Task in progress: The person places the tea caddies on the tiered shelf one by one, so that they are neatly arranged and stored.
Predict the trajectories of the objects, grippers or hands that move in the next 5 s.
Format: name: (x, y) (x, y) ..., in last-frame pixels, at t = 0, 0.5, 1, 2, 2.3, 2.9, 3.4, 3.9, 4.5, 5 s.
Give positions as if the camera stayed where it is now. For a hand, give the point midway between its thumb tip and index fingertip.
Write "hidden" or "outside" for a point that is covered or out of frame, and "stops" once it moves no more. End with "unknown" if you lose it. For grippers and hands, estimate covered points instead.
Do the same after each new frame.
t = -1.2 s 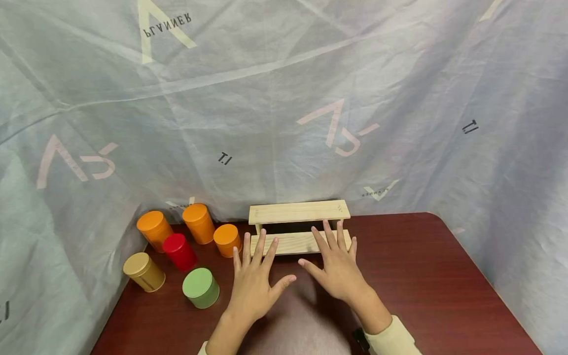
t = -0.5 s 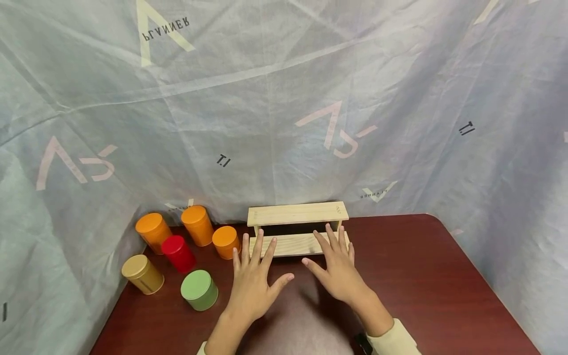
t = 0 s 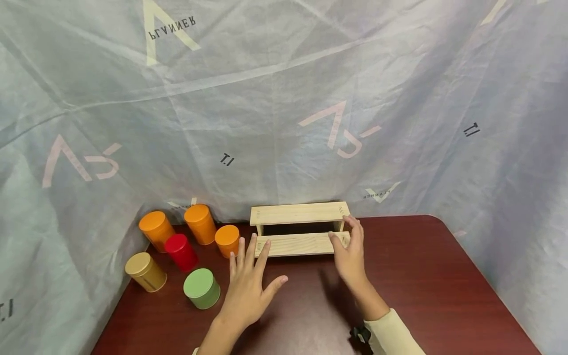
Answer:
short green tea caddy: (202, 288) (202, 288) (203, 287) (204, 286) (204, 286) (221, 276) (242, 259) (260, 243) (279, 226) (289, 223)
left hand: (282, 258) (269, 261) (234, 268) (204, 281) (204, 281) (224, 270) (246, 254) (264, 238) (283, 221) (292, 216)
right hand: (340, 225) (357, 213) (350, 208) stops

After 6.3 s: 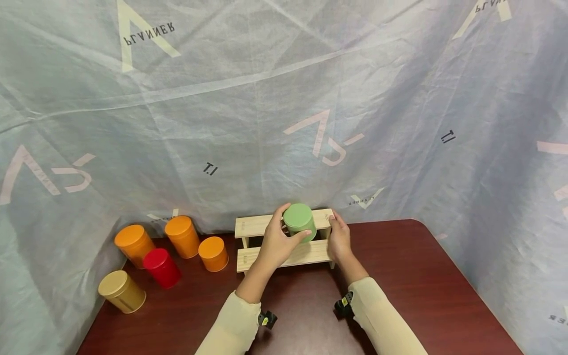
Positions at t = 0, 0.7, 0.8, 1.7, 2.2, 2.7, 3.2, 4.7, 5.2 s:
short green tea caddy: (300, 222) (308, 219) (309, 218) (314, 212) stops
left hand: (303, 217) (312, 214) (312, 214) (315, 207) (316, 206) (316, 208) stops

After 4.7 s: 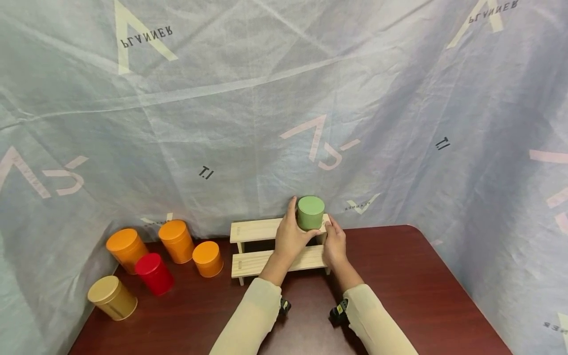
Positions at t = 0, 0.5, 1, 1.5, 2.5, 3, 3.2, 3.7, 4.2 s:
left hand: (310, 214) (309, 214) (307, 216) (302, 221) (263, 225) (239, 224) (228, 226) (216, 242) (211, 250)

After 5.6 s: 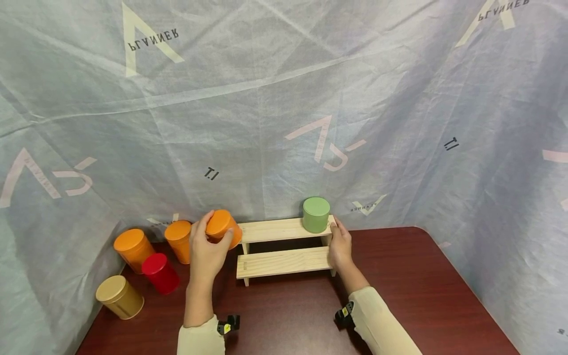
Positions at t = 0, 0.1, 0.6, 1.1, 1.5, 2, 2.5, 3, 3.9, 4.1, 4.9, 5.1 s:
short orange tea caddy: (224, 229) (227, 228) (243, 224) (258, 223) (268, 224) (275, 223) (279, 223) (282, 224) (283, 223) (283, 221) (283, 216) (283, 216)
left hand: (225, 221) (229, 220) (246, 217) (263, 217) (275, 218) (284, 218) (288, 219) (292, 221) (290, 223) (291, 222) (292, 217) (292, 217)

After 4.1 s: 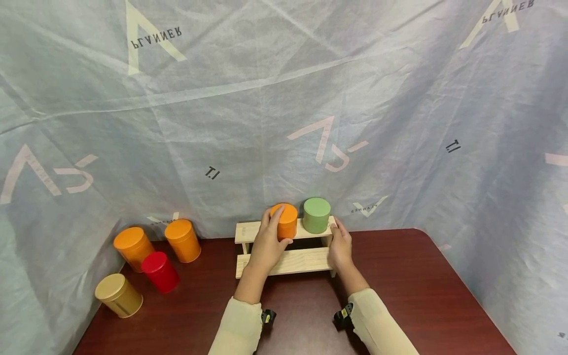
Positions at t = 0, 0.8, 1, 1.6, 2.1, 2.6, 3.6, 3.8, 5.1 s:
left hand: (291, 222) (293, 218) (292, 217) (293, 218) (293, 218) (293, 218) (291, 218) (288, 219) (237, 227)

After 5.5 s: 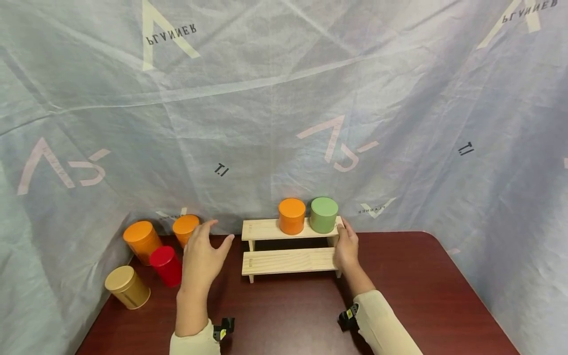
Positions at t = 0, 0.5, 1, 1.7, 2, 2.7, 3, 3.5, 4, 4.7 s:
red tea caddy: (167, 266) (167, 266) (167, 266) (172, 260) (172, 261) (181, 265) (189, 259) (204, 247) (222, 235) (243, 226)
left hand: (227, 228) (197, 234) (180, 243) (176, 249) (173, 250) (178, 249) (187, 243) (203, 232) (218, 223) (242, 216)

